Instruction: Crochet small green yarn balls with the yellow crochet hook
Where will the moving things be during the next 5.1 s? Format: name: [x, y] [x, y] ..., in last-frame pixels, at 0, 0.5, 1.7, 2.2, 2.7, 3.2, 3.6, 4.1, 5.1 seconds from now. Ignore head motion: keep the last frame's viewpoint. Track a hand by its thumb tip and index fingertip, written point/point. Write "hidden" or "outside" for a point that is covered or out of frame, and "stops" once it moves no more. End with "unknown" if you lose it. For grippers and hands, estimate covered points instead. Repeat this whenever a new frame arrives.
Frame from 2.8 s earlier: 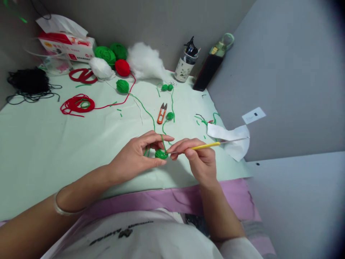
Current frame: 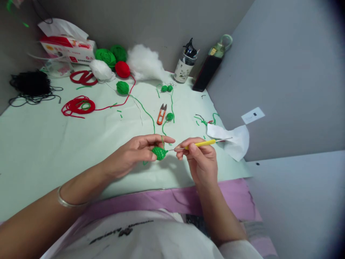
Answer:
yellow crochet hook: [203, 144] [201, 147] [198, 147] [197, 150] [199, 142] [206, 153] [200, 159] [206, 150] [201, 171]
small green crochet piece: [160, 153] [164, 154] [167, 150] [163, 149] [162, 152] [162, 152] [162, 152] [163, 150] [164, 150]
left hand: [159, 157]/[175, 142] [167, 162]/[177, 140] [170, 158]/[173, 132] [165, 156]/[173, 133] [165, 157]/[172, 138] [165, 156]/[173, 137] [164, 156]/[173, 137] [166, 156]/[172, 137] [167, 155]/[172, 134]
right hand: [188, 143]/[182, 146] [186, 147]/[180, 148] [179, 145]/[176, 144] [178, 147]/[175, 145] [186, 144]/[178, 146] [183, 152]/[176, 151] [177, 153]/[171, 154] [187, 148]/[179, 148] [175, 155]/[171, 148]

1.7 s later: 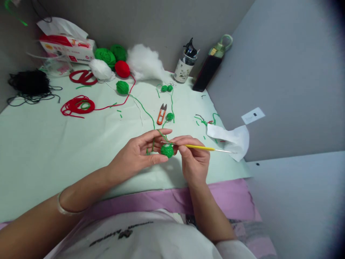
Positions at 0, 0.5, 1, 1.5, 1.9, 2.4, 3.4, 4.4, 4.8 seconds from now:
yellow crochet hook: [198, 147] [198, 151] [200, 143] [207, 154] [201, 160] [207, 151] [202, 172] [203, 163] [197, 182]
left hand: [171, 159]/[173, 132] [166, 157]/[173, 134] [166, 157]/[172, 138] [165, 157]/[173, 137] [165, 156]/[174, 137] [166, 157]/[173, 138] [167, 156]/[173, 134] [167, 151]/[168, 132] [162, 141]/[174, 137]
right hand: [179, 146]/[176, 144] [178, 147]/[176, 146] [187, 145]/[179, 147] [183, 152]/[177, 152] [178, 154]/[172, 155] [187, 149]/[179, 149] [176, 155]/[171, 149] [183, 152]/[177, 149] [179, 162]/[174, 157]

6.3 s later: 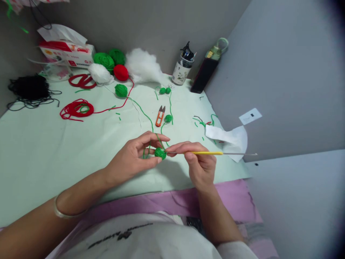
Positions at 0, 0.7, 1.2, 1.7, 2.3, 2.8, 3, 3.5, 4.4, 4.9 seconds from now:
yellow crochet hook: [205, 153] [202, 152] [203, 177] [190, 190] [188, 188] [201, 160] [200, 164] [188, 183] [204, 160] [200, 146]
left hand: [163, 159]/[170, 143] [163, 162]/[171, 153] [166, 156]/[170, 139] [166, 155]/[168, 138] [165, 152]/[167, 135] [165, 154]/[167, 134] [165, 154]/[167, 136] [167, 155]/[167, 133] [162, 155]/[169, 133] [167, 160]/[173, 138]
right hand: [186, 152]/[175, 152] [178, 155]/[171, 157] [177, 165]/[170, 162] [168, 164]/[163, 162] [167, 162]/[162, 159] [180, 153]/[173, 154] [178, 156]/[170, 155] [169, 163]/[163, 156] [181, 155]/[178, 154] [185, 147]/[179, 149]

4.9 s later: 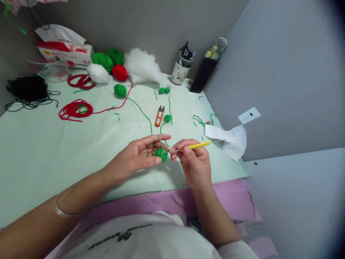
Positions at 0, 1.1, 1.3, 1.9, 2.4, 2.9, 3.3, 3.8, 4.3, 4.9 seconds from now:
yellow crochet hook: [198, 145] [188, 158] [188, 162] [191, 147] [195, 162] [198, 151] [193, 160] [185, 193] [201, 161] [199, 147]
left hand: [165, 159]/[171, 137] [167, 163]/[166, 130] [166, 162]/[163, 129] [166, 160]/[167, 134] [165, 157]/[166, 136] [166, 160]/[167, 137] [165, 160]/[167, 137] [167, 155]/[171, 138] [164, 158]/[168, 134] [162, 151]/[172, 140]
right hand: [184, 147]/[178, 148] [164, 158]/[163, 150] [164, 157]/[160, 153] [178, 147]/[171, 148] [169, 157]/[162, 158] [178, 151]/[170, 154] [169, 159]/[162, 161] [167, 164]/[159, 162] [179, 157]/[175, 155] [187, 148]/[180, 152]

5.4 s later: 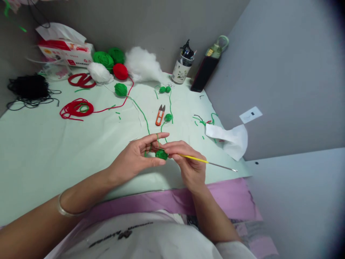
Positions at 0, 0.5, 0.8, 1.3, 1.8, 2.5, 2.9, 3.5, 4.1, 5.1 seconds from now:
yellow crochet hook: [195, 158] [196, 145] [198, 146] [198, 151] [198, 145] [195, 155] [189, 181] [182, 190] [204, 165] [203, 155]
left hand: [169, 162]/[169, 134] [164, 156]/[168, 133] [164, 157]/[169, 136] [162, 155]/[168, 136] [167, 158]/[169, 137] [158, 154]/[167, 139] [161, 153]/[165, 136] [166, 151]/[173, 139] [164, 161]/[170, 134] [167, 160]/[170, 135]
right hand: [171, 153]/[165, 152] [181, 145]/[174, 148] [181, 148]/[173, 151] [178, 149]/[169, 153] [184, 146]/[175, 150] [173, 154]/[165, 158] [169, 164]/[161, 157] [171, 165]/[162, 164] [181, 158]/[175, 157] [186, 155]/[181, 155]

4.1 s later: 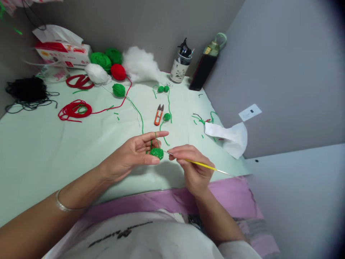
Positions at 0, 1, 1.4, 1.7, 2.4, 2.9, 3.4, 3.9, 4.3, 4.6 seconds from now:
yellow crochet hook: [201, 164] [200, 154] [203, 154] [201, 154] [201, 155] [201, 155] [201, 151] [200, 162] [200, 149] [194, 153]
small green crochet piece: [157, 153] [161, 154] [159, 156] [157, 158] [155, 160] [155, 160] [165, 156] [164, 161] [163, 153] [159, 153]
left hand: [161, 161]/[167, 134] [164, 160]/[167, 135] [160, 161]/[171, 140] [157, 158]/[171, 147] [156, 152]/[174, 152] [158, 150]/[175, 155] [165, 159]/[177, 147] [168, 159]/[177, 151] [168, 158]/[173, 144] [167, 159]/[167, 131]
right hand: [178, 158]/[172, 157] [183, 155]/[178, 155] [185, 155]/[179, 156] [185, 156]/[179, 156] [182, 157]/[177, 157] [183, 156]/[178, 157] [185, 153]/[180, 154] [176, 152]/[173, 150] [180, 146]/[177, 146] [174, 151]/[168, 150]

